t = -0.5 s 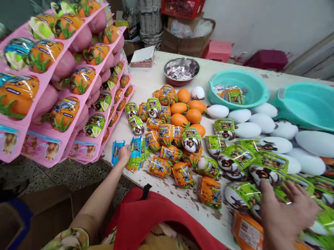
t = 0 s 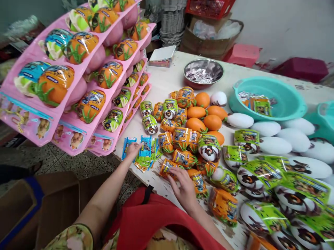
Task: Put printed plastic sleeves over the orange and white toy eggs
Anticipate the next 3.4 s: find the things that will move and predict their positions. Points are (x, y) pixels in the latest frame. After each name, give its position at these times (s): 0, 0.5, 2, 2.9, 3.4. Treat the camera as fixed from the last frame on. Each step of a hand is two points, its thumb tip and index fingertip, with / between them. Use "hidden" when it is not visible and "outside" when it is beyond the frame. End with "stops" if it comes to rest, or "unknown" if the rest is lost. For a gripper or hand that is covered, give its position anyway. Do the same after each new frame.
blue printed sleeve: (146, 146) (131, 148) (128, 149) stops
green printed sleeve: hidden (149, 149) (151, 149) (175, 145) (192, 132)
left hand: (141, 144)/(138, 145) (127, 145)/(127, 145) (134, 144)/(137, 146) (168, 142)/(165, 147) (193, 125)/(192, 123)
right hand: (170, 178)/(168, 171) (152, 165)/(148, 158) (150, 163)/(150, 154) (186, 151)/(183, 152) (237, 127)/(237, 125)

